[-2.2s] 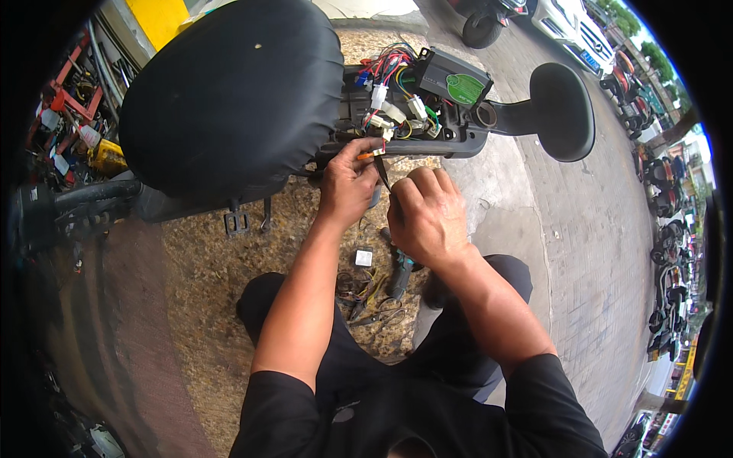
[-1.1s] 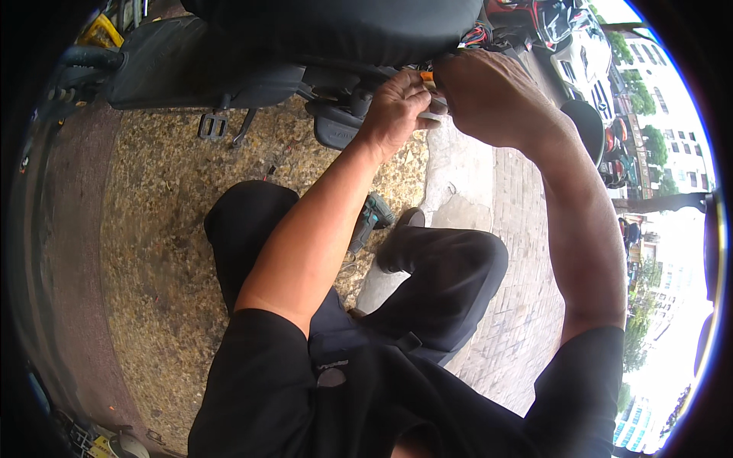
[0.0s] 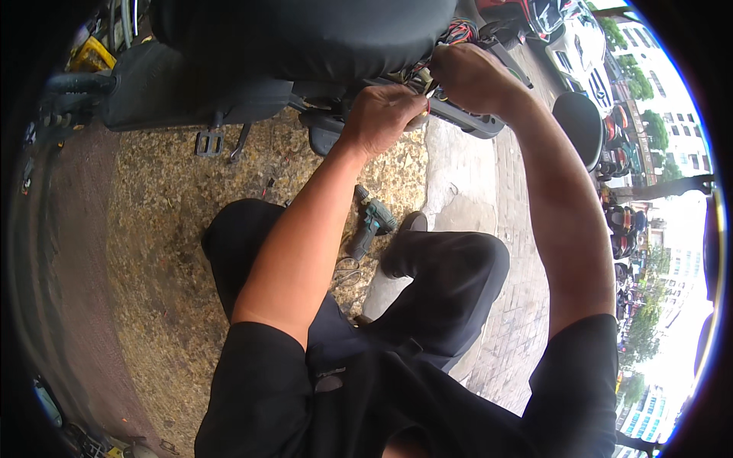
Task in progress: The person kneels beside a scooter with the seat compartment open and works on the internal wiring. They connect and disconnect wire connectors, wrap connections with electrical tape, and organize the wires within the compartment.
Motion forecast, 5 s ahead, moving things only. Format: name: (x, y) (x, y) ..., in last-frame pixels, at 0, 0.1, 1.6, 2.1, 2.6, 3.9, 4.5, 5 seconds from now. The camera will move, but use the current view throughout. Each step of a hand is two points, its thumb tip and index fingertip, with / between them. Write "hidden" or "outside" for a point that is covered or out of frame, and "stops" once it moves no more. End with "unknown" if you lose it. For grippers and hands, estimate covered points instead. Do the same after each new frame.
white connector with orange and red wires: (425, 105) (423, 106) (388, 120) (383, 112) (390, 105) (404, 95) stops
left hand: (422, 102)/(426, 110) (418, 99)/(422, 111) (388, 104)/(391, 97) (383, 102)/(387, 96) (392, 91)/(400, 93) (396, 92)/(405, 91) (404, 99)/(409, 95) (397, 89)/(400, 92)
right hand: (446, 74)/(445, 73) (446, 77)/(442, 78) (409, 105)/(398, 106) (399, 104)/(392, 102) (404, 112)/(399, 107) (402, 104)/(403, 103) (410, 112)/(413, 104) (409, 112)/(413, 99)

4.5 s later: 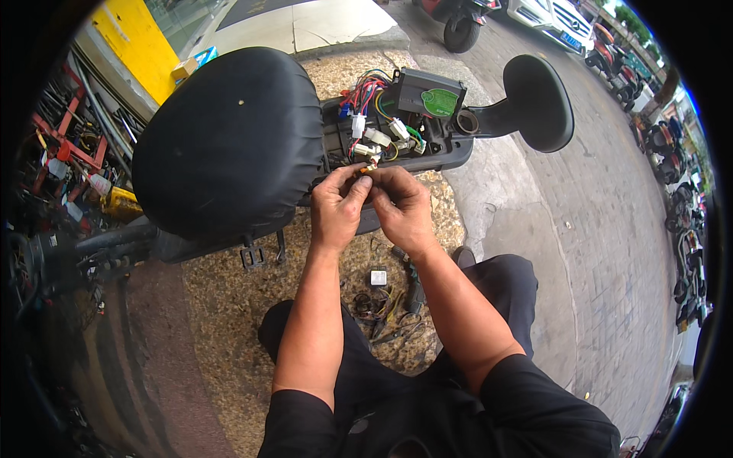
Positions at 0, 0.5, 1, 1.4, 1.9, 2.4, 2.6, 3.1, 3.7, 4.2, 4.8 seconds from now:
black electrical tape roll: (467, 121) (467, 121) (467, 121) (467, 121) (467, 121) (467, 121) (467, 121) (466, 123) (381, 179) (334, 187) (325, 189)
white connector with orange and red wires: (368, 169) (367, 172) (369, 188) (369, 186) (369, 193) (370, 186) (370, 184) (367, 184) (366, 177) (365, 169) (365, 169)
left hand: (363, 177)/(367, 169) (351, 173)/(360, 169) (356, 185)/(364, 188) (354, 183)/(364, 188) (356, 183)/(365, 182) (356, 183)/(367, 177) (356, 181)/(366, 182) (343, 179)/(352, 198) (372, 190)/(367, 183) (341, 190)/(343, 195) (331, 184)/(340, 184)
right hand: (373, 185)/(370, 177) (373, 185)/(370, 172) (373, 193)/(372, 180) (370, 190)/(374, 179) (364, 202)/(365, 184) (369, 210)/(367, 175) (371, 204)/(370, 171) (458, 138)/(462, 130) (395, 203)/(390, 190) (350, 137)/(335, 129) (351, 153)/(351, 153)

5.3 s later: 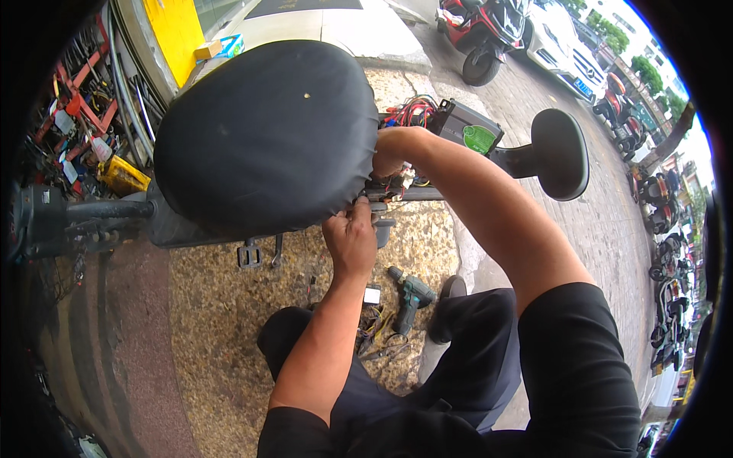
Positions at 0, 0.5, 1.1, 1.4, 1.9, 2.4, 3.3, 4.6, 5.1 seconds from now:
black electrical tape roll: (356, 203) hidden hidden hidden (360, 194) (388, 204) (435, 241) (454, 278) (372, 265)
left hand: (362, 198)/(366, 198) (360, 193)/(365, 194) (359, 190)/(364, 191) (359, 190)/(363, 190) (360, 193)/(363, 193) (385, 211)/(382, 210) (403, 246)/(390, 254) (434, 290)/(428, 273) (359, 261)/(352, 252)
right hand: (376, 177)/(378, 175) (374, 165)/(381, 167) (372, 166)/(374, 165) (377, 167)/(375, 166) (378, 156)/(375, 149) (403, 192)/(400, 187) (472, 226)/(458, 218) (431, 287)/(435, 288) (468, 328)/(464, 325)

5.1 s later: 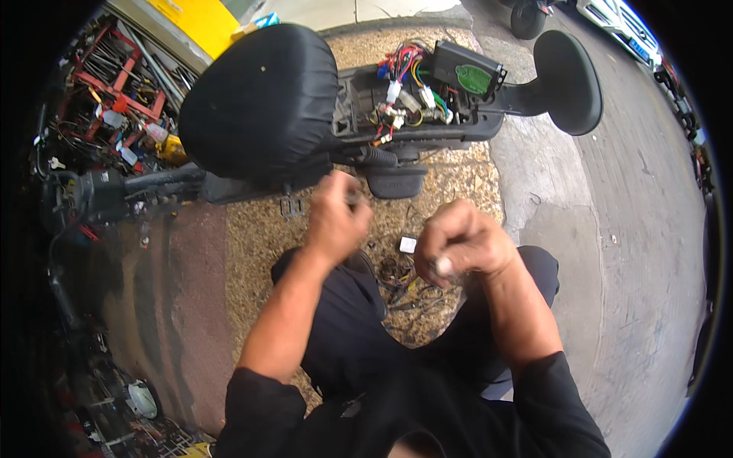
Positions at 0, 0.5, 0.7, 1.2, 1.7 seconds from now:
left hand: (356, 199)/(348, 191) (420, 252)/(408, 246) (417, 212)/(418, 213) (415, 217)/(418, 221) (414, 198)/(413, 204)
right hand: (433, 264)/(432, 262) (430, 211)/(431, 209) (426, 215)/(424, 204) (419, 223)/(417, 203) (420, 202)/(416, 193)

